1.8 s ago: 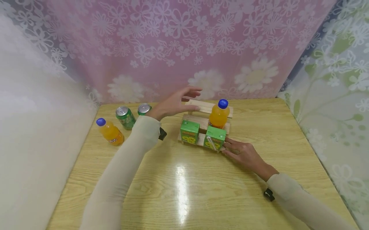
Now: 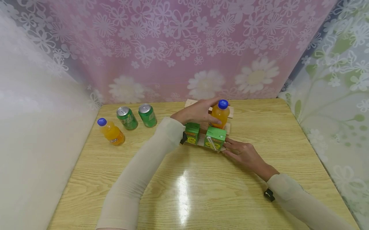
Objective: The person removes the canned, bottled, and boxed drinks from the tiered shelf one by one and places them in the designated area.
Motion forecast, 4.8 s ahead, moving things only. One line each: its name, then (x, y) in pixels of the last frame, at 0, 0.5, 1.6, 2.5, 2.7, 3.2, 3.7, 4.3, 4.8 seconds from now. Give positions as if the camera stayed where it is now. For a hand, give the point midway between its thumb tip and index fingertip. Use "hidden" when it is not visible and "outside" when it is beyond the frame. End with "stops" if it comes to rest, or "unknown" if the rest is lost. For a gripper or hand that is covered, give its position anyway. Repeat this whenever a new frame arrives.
orange soda bottle with blue cap: (220, 115) (221, 113) (191, 101) (166, 103) (161, 105) (149, 111) (142, 116) (137, 121) (135, 125)
left hand: (229, 113) (230, 108) (200, 95) (175, 98) (170, 99) (157, 104) (149, 110) (144, 116) (141, 120)

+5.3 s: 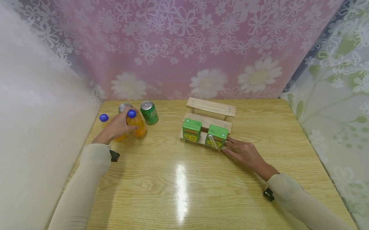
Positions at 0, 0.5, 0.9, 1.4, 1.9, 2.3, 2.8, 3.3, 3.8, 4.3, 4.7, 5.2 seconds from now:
left hand: (143, 119) (142, 118) (142, 116) (147, 110) (158, 109) (171, 112) (184, 116) (193, 122) (198, 127) (198, 127) (198, 128) (192, 124)

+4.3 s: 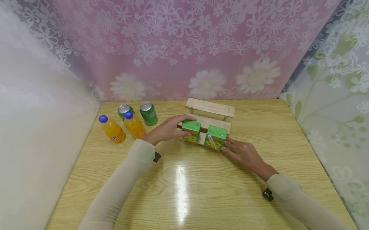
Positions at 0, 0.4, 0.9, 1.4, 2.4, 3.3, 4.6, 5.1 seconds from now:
green juice box: (191, 131) (191, 131) (185, 129) (172, 128) (153, 130) (135, 137) (116, 146) (116, 146)
left hand: (198, 128) (197, 128) (191, 125) (178, 124) (158, 125) (141, 133) (120, 142) (120, 142)

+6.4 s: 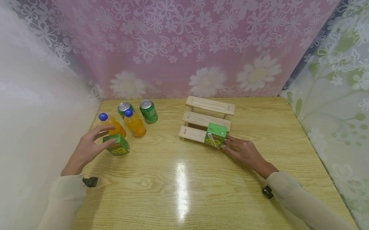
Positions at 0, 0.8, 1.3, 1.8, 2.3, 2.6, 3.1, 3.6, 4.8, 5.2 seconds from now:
green juice box with straw: (215, 135) (215, 135) (215, 135) (215, 135) (215, 135) (215, 135) (215, 135) (216, 136) (201, 132) (187, 128)
left hand: (121, 133) (144, 129) (165, 126) (184, 125) (197, 125) (206, 126) (217, 129) (222, 132) (206, 128) (191, 125)

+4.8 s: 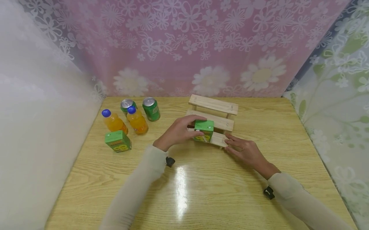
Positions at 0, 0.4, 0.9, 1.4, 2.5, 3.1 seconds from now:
green juice box with straw: (204, 131) (189, 127) (172, 126) (159, 126) (146, 133) (145, 133)
left hand: (209, 128) (194, 123) (176, 121) (163, 122) (149, 128) (147, 129)

